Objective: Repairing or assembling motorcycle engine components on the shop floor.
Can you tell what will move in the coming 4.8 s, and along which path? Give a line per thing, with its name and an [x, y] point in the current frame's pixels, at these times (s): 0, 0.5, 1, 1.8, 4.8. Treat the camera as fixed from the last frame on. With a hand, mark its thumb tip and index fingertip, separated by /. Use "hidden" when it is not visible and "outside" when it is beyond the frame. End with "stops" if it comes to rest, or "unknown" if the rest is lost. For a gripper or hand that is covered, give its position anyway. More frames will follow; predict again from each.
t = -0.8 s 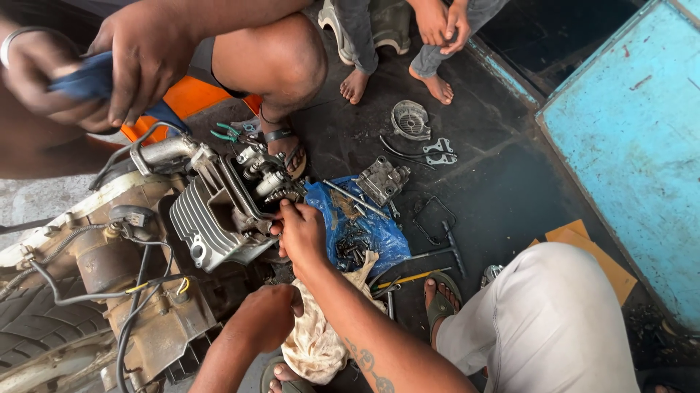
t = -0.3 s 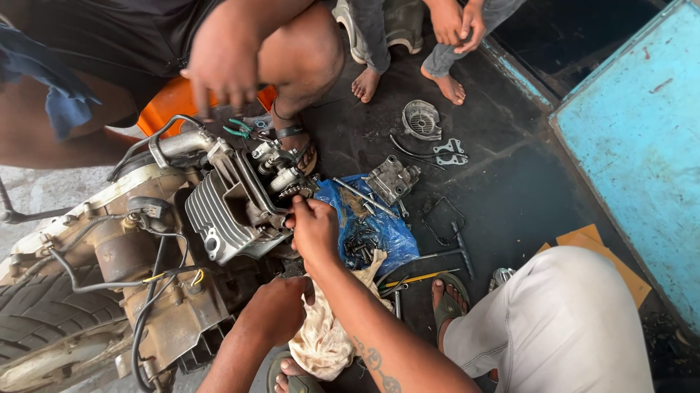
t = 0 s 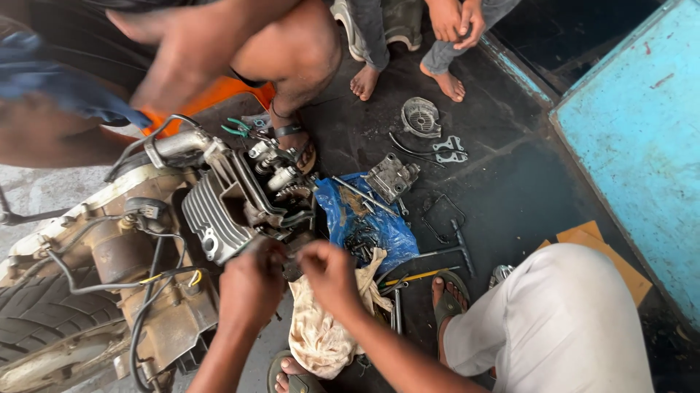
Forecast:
small metal bolt: hidden [283, 255] [287, 216] [293, 209] hidden
left hand: [276, 257]/[282, 251] [280, 249]/[282, 242] [298, 276]/[292, 269] [314, 295]/[309, 281] unknown
right hand: [298, 253]/[297, 254] [288, 270]/[284, 258] [290, 219]/[295, 216] [292, 212]/[297, 209] unknown

